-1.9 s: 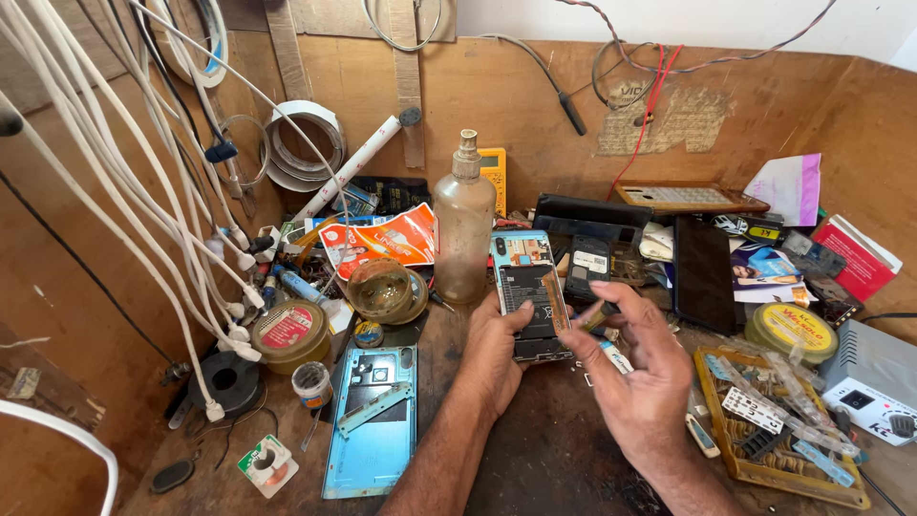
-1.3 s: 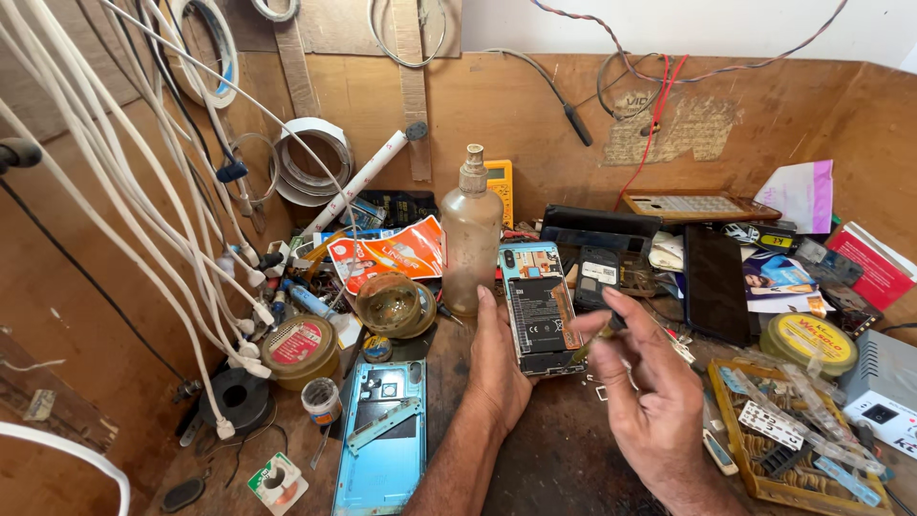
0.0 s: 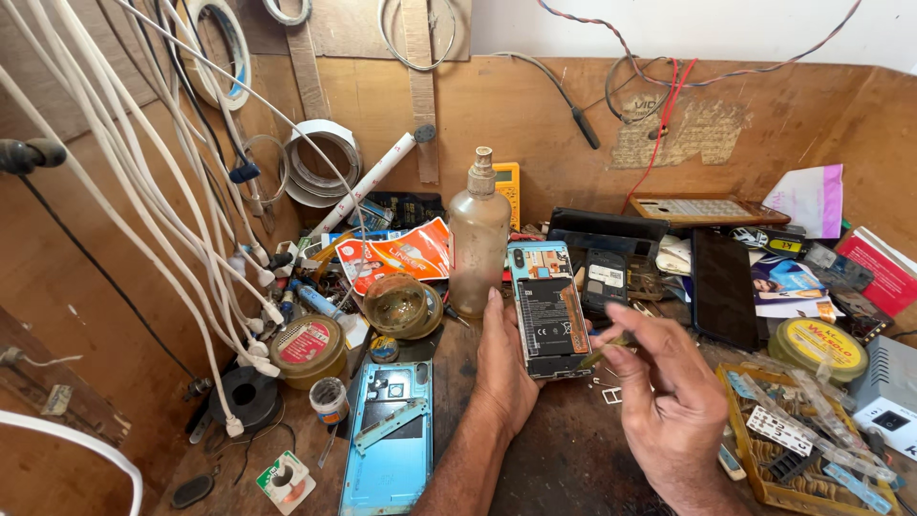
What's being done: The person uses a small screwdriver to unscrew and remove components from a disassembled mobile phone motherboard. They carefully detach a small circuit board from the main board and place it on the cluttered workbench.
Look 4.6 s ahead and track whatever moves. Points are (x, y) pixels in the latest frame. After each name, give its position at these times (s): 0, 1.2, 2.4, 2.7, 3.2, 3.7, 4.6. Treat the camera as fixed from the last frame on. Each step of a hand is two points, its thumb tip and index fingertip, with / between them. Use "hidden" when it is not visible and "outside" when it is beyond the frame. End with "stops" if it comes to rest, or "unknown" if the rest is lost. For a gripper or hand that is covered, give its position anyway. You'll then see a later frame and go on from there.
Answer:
small yellow-green screwdriver with black cap: (605, 348) (607, 348) (612, 346) (610, 348) (612, 345) (610, 340) (622, 342)
right hand: (612, 348)/(616, 305) (616, 348)/(622, 302) (627, 346)/(636, 297) (618, 348)/(628, 302) (625, 345)/(636, 292) (606, 352)/(620, 304) (631, 342)/(644, 290)

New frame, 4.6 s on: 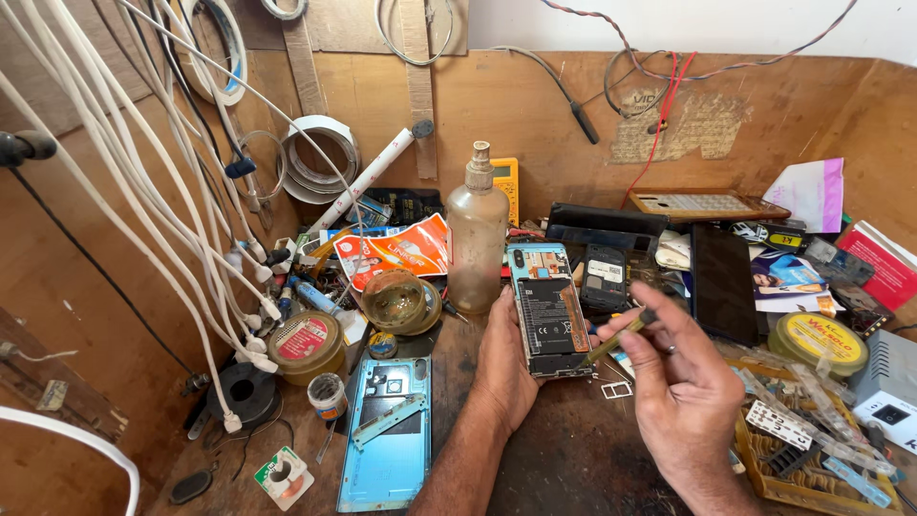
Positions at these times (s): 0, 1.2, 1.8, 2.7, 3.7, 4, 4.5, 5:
opened light-blue smartphone with exposed black battery: (549, 311) (557, 305) (585, 319) (520, 317) (536, 364) (538, 400) (553, 411) (542, 404)
small yellow-green screwdriver with black cap: (619, 337) (676, 327) (672, 331) (651, 354) (647, 393) (643, 395) (641, 400) (638, 368)
left hand: (504, 289)/(561, 286) (560, 315)/(563, 295) (571, 355)/(576, 311) (546, 334)/(519, 297) (493, 341)/(499, 346) (517, 391)/(506, 365) (585, 454)/(550, 342) (577, 427)/(523, 337)
right hand: (628, 336)/(641, 285) (694, 317)/(728, 281) (686, 320)/(712, 284) (661, 320)/(667, 284) (611, 343)/(607, 342) (601, 353)/(594, 346) (619, 331)/(590, 346) (674, 309)/(633, 320)

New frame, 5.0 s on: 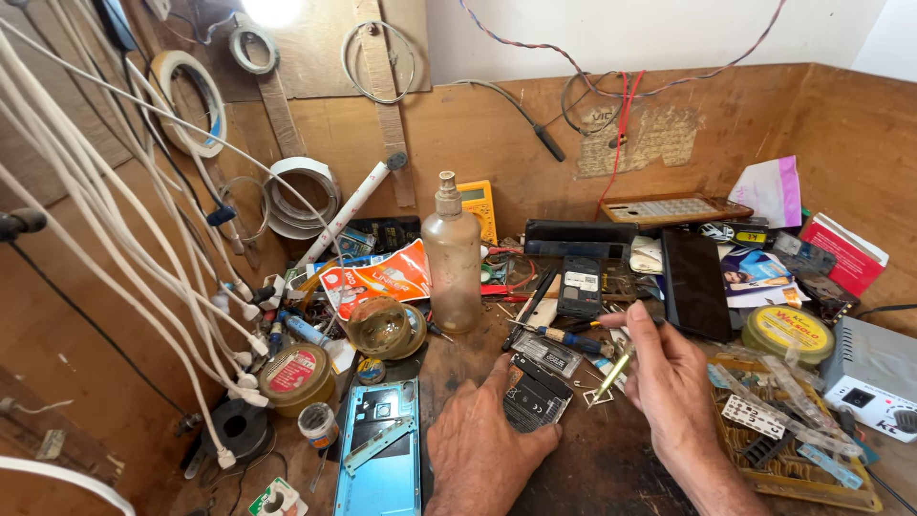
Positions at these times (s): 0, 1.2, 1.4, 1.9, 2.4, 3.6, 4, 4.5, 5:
opened light-blue smartphone with exposed black battery: (523, 416) (510, 414) (508, 413) (508, 414) (506, 415) (504, 420) (500, 412) (499, 404) (501, 403)
small yellow-green screwdriver with black cap: (613, 373) (593, 396) (594, 392) (579, 399) hidden hidden (608, 367) (602, 362) (594, 366)
left hand: (556, 436)/(501, 352) (540, 414)/(481, 355) (541, 415)/(480, 356) (543, 412)/(478, 352) (544, 408)/(474, 352) (543, 410)/(474, 355) (541, 405)/(469, 350) (547, 397)/(475, 358) (546, 396)/(476, 354)
right hand: (641, 314)/(606, 327) (567, 397)/(559, 380) (569, 393)/(557, 377) (563, 403)/(559, 388) (556, 406)/(548, 379) (573, 425)/(563, 386) (608, 374)/(612, 368) (613, 375)/(607, 363) (597, 379)/(598, 368)

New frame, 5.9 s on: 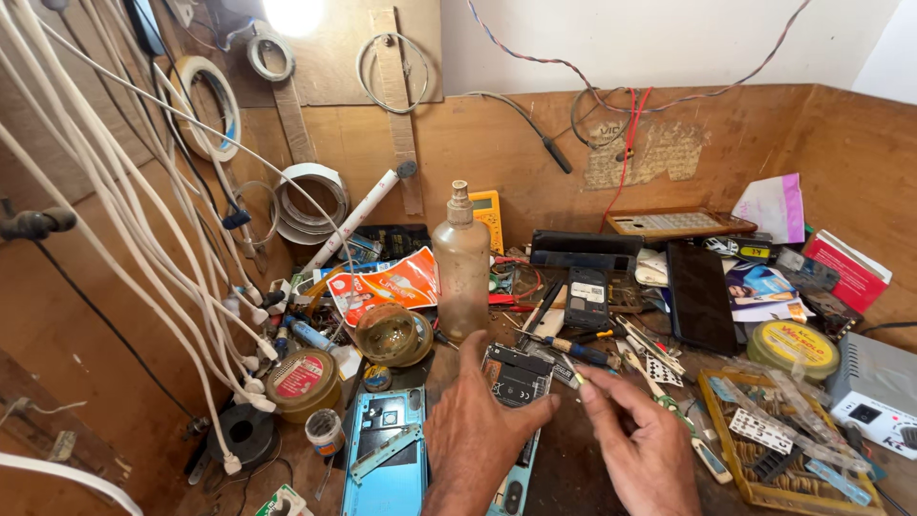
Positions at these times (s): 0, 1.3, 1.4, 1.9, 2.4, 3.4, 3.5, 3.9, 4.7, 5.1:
opened light-blue smartphone with exposed black battery: (510, 416) (511, 430) stops
small yellow-green screwdriver with black cap: (582, 381) (560, 407) hidden hidden hidden (584, 420) (588, 417) (565, 410) (557, 407) (565, 399)
left hand: (551, 407)/(473, 330) (551, 413)/(483, 348) (555, 412)/(483, 345) (549, 413)/(484, 354) (544, 410)/(490, 364) (543, 419)/(483, 352) stops
right hand: (587, 390)/(583, 377) (563, 406)/(553, 391) (563, 413)/(559, 397) (566, 424)/(561, 398) (567, 424)/(556, 387) (565, 420)/(558, 395) (569, 419)/(559, 398) (558, 409)/(554, 399) (565, 424)/(557, 390) (566, 403)/(562, 378)

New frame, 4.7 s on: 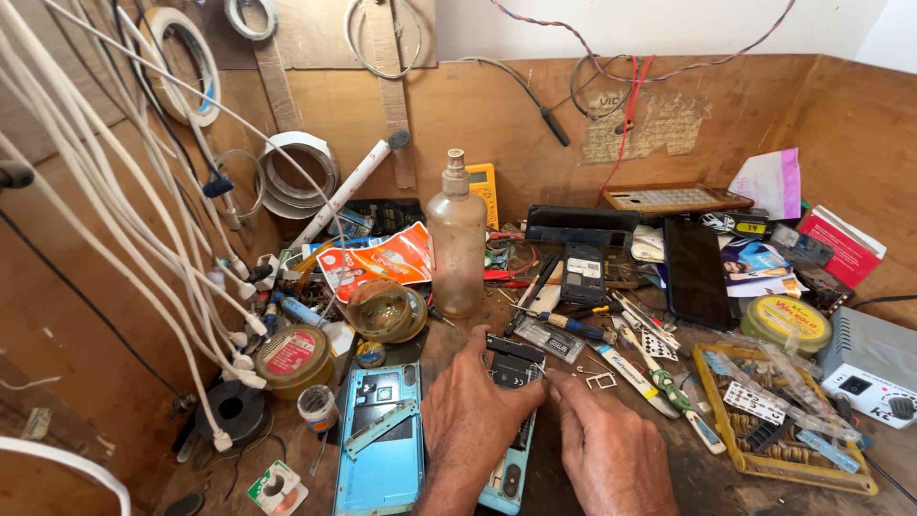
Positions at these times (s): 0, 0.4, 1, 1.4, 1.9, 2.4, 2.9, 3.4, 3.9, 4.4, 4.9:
small yellow-green screwdriver with black cap: (553, 386) (563, 378) (594, 356) (601, 371) (597, 322) (576, 324) (574, 328) (574, 327) (565, 324) stops
left hand: (543, 387)/(474, 328) (547, 389)/(477, 332) (533, 374)/(478, 324) (517, 369)/(494, 347) (505, 374)/(499, 351) (507, 375)/(509, 349) stops
right hand: (561, 402)/(554, 369) (563, 382)/(560, 357) (594, 376)/(584, 357) (614, 399)/(599, 339) (585, 325)/(573, 319) (567, 328)/(607, 269) (568, 333)/(605, 276) (568, 333)/(603, 274) (549, 337)/(573, 281) (550, 344)/(572, 284) (563, 338)/(583, 282)

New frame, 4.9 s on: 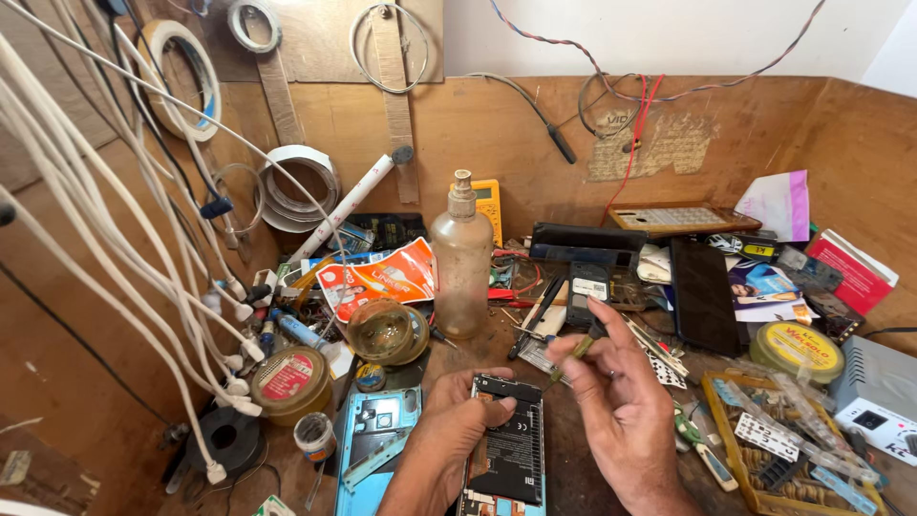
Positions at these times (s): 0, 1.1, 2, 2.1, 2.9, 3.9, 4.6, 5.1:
small yellow-green screwdriver with black cap: (575, 354) (568, 354) (563, 355) (565, 356) (592, 341) (548, 379) (555, 374) (550, 381)
left hand: (512, 405)/(512, 375) (511, 404)/(506, 378) (510, 402)/(510, 381) (514, 404)/(515, 379) (511, 403)/(511, 379) (513, 405)/(507, 378) (509, 403)/(509, 383) (503, 413)/(490, 366)
right hand: (572, 368)/(593, 309) (578, 353)/(585, 299) (566, 346)/(574, 304) (573, 349)/(578, 301) (593, 352)/(613, 291) (544, 401)/(560, 385) (547, 393)/(559, 382) (522, 403)/(529, 367)

